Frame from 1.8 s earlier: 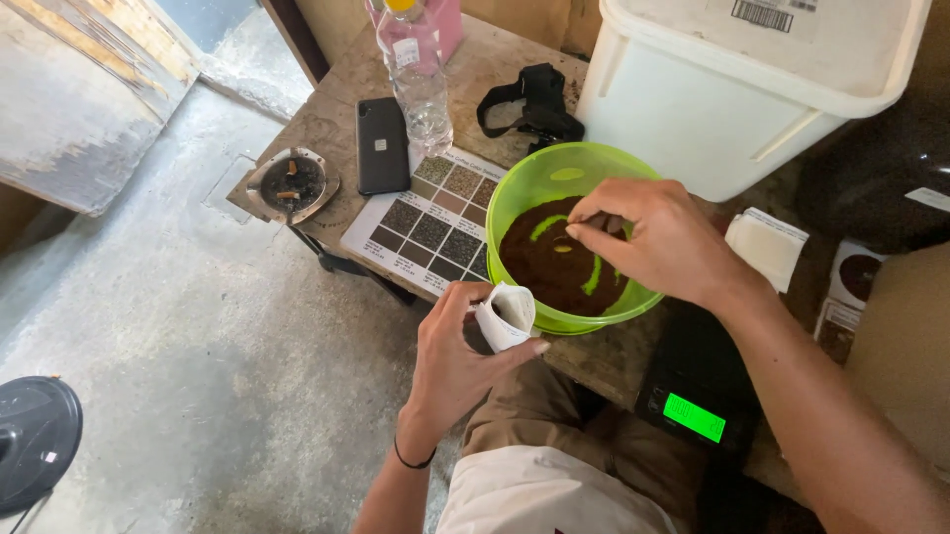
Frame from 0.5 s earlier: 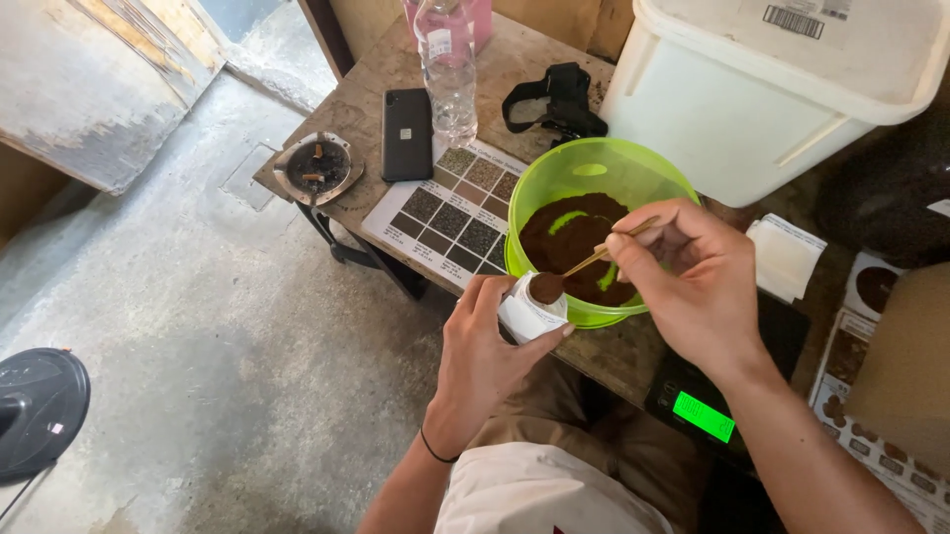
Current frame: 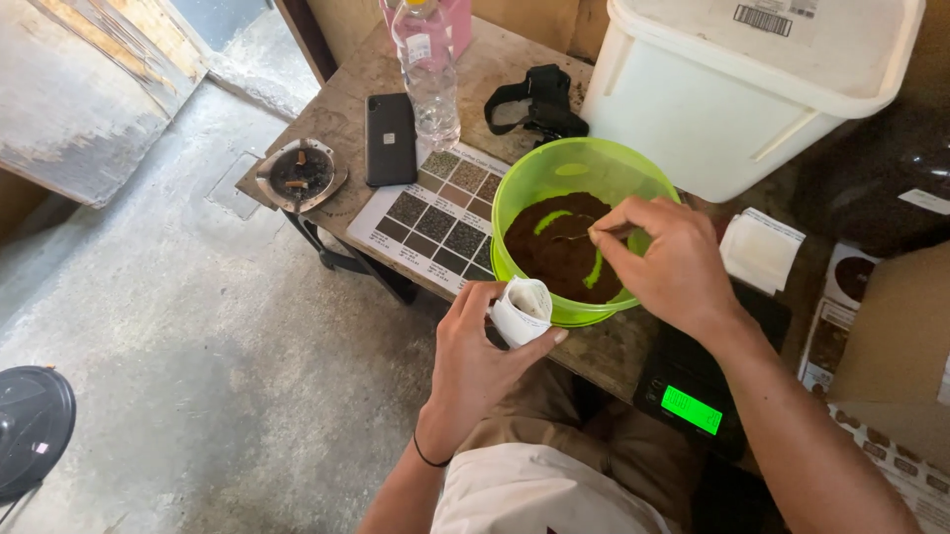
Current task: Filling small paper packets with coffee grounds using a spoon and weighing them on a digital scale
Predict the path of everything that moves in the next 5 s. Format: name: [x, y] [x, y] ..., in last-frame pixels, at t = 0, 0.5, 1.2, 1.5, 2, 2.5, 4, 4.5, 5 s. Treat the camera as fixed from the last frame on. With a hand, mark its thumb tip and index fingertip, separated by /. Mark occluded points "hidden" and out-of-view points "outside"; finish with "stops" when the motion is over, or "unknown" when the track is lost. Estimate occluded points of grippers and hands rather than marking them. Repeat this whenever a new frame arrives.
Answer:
small gold spoon: [580, 236] [601, 265] [610, 265] stops
white paper filter packet: [521, 311] [546, 337] [704, 355] [770, 333] [779, 327] [775, 329] [792, 342] [728, 342] [631, 357]
left hand: [559, 336]/[511, 293] [582, 365]/[542, 321] [695, 375]/[670, 325] [766, 374]/[731, 285] [726, 320]/[739, 291] [720, 324]/[728, 293] [786, 401]/[793, 309] [725, 388]/[724, 312] [658, 393]/[629, 335]
right hand: [600, 234]/[597, 228] [612, 233]/[624, 254] [696, 370]/[706, 305] [781, 342]/[787, 299] [789, 341]/[809, 311] [812, 341]/[817, 339] [813, 354]/[845, 337] [751, 352]/[773, 310] [721, 291]/[716, 278]

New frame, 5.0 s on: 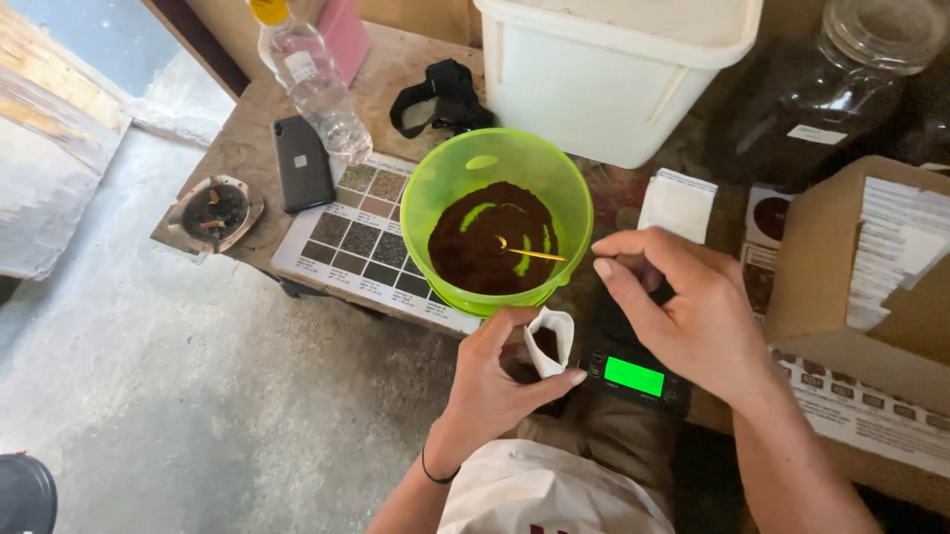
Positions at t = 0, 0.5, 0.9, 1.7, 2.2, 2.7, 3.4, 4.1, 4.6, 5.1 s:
small gold spoon: [530, 252] [519, 252] [502, 227] [472, 241] [478, 217] [473, 233] [469, 257] [496, 240] [500, 248] [500, 248]
white paper filter packet: [549, 343] [457, 337] [422, 312] [419, 293] [418, 294] [413, 296] [419, 292] [436, 312] [542, 345] [644, 315]
left hand: [578, 374]/[543, 322] [487, 357]/[451, 315] [452, 331]/[418, 297] [451, 309]/[404, 271] [448, 315]/[403, 279] [442, 318]/[399, 277] [449, 311]/[406, 278] [468, 336]/[424, 293] [572, 379]/[536, 333] [654, 345]/[631, 287]
right hand: [606, 266]/[601, 253] [537, 262]/[558, 248] [500, 206]/[503, 215] [495, 238]/[476, 234] [499, 225]/[477, 220] [474, 223]/[462, 225] [512, 241]/[474, 249] [504, 238]/[487, 236] [561, 247]/[573, 255] [648, 327]/[653, 264]

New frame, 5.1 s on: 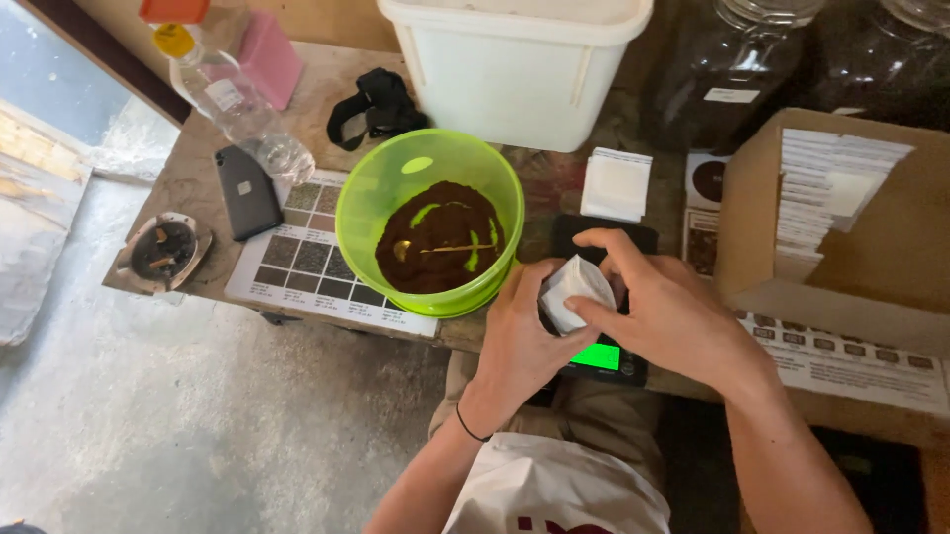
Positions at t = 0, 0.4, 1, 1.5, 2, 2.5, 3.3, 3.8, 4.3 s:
white paper filter packet: [576, 295] [610, 259] [616, 268] [616, 268] [626, 268] [648, 266] [640, 272] [627, 268] [637, 261]
left hand: [590, 323]/[560, 269] [603, 288]/[575, 233] [566, 273]/[558, 235] [564, 269]/[556, 236] [595, 279]/[594, 271] [621, 272]/[616, 226] [637, 315]/[623, 287] [636, 282]/[628, 275] [625, 290]/[622, 293]
right hand: [575, 306]/[577, 244] [635, 264]/[642, 215] [665, 263]/[670, 252] [679, 261]/[671, 259] [674, 265]/[674, 256] [651, 267]/[658, 237] [666, 237]/[658, 186] [656, 226]/[668, 191] [628, 249]/[637, 260]

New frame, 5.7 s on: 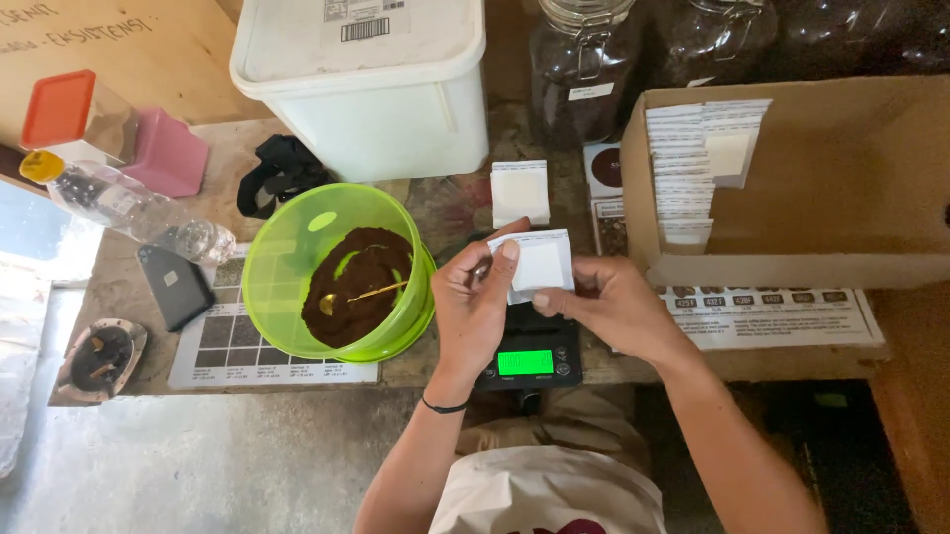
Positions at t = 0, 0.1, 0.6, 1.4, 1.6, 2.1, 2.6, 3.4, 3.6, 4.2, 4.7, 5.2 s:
white paper filter packet: [533, 264] [529, 263] [536, 263] [764, 154] [763, 158] [725, 169] [729, 157] [726, 148] [736, 154] [724, 159] stops
left hand: [517, 243]/[528, 241] [511, 244]/[522, 242] [523, 243]/[537, 244] [757, 132]/[756, 130] [735, 130]/[736, 124] [721, 166]/[724, 169] [713, 169]/[722, 169] [713, 159]/[724, 156] [671, 148]/[690, 135] [497, 201]/[505, 187] [504, 203]/[494, 188] [501, 201]/[492, 188]
right hand: [534, 295]/[536, 293] [540, 307]/[547, 310] [557, 308]/[549, 298] [822, 158]/[812, 152] [809, 161]/[807, 156] [748, 183]/[760, 159] [759, 179]/[777, 134] [747, 163]/[771, 155] [751, 129]/[775, 137] [544, 208]/[536, 206] [515, 199]/[541, 187] [522, 203]/[542, 173]

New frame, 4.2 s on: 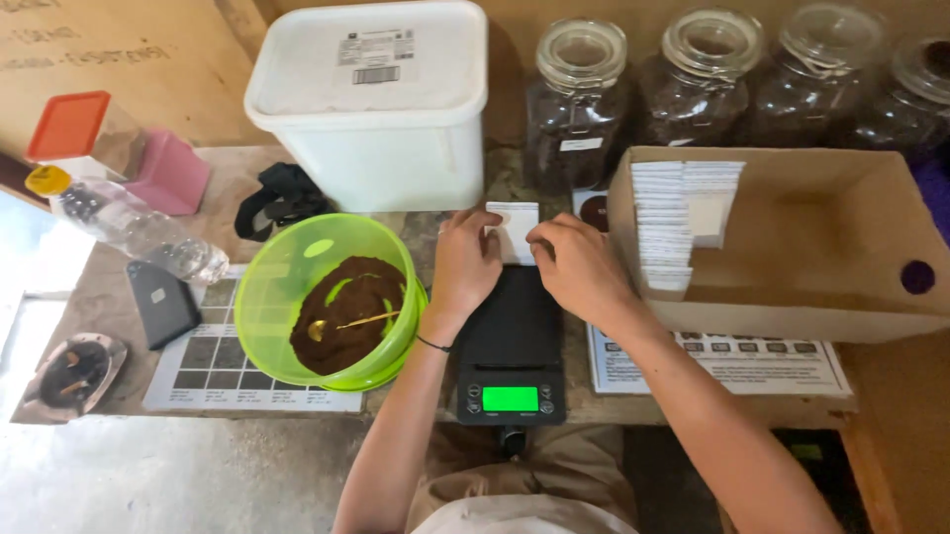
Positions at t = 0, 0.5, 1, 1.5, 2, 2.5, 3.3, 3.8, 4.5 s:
white paper filter packet: [514, 231] [511, 229] [510, 229] [510, 229] [509, 223] [507, 217] [521, 226] [509, 203] [497, 215]
left hand: [493, 236]/[501, 223] [499, 238]/[491, 223] [497, 236]/[488, 223] [497, 235]/[489, 219] [492, 217]/[473, 179] [479, 204]/[484, 201] [491, 212]/[500, 223] [491, 212]/[495, 209] [504, 221]/[505, 215]
right hand: [538, 245]/[530, 242] [510, 235]/[536, 225] [517, 239]/[537, 212] [531, 219]/[540, 215] [537, 207]/[536, 210] [528, 210]/[542, 194] [556, 193]/[562, 192] [507, 221]/[506, 201] [522, 222]/[512, 205]

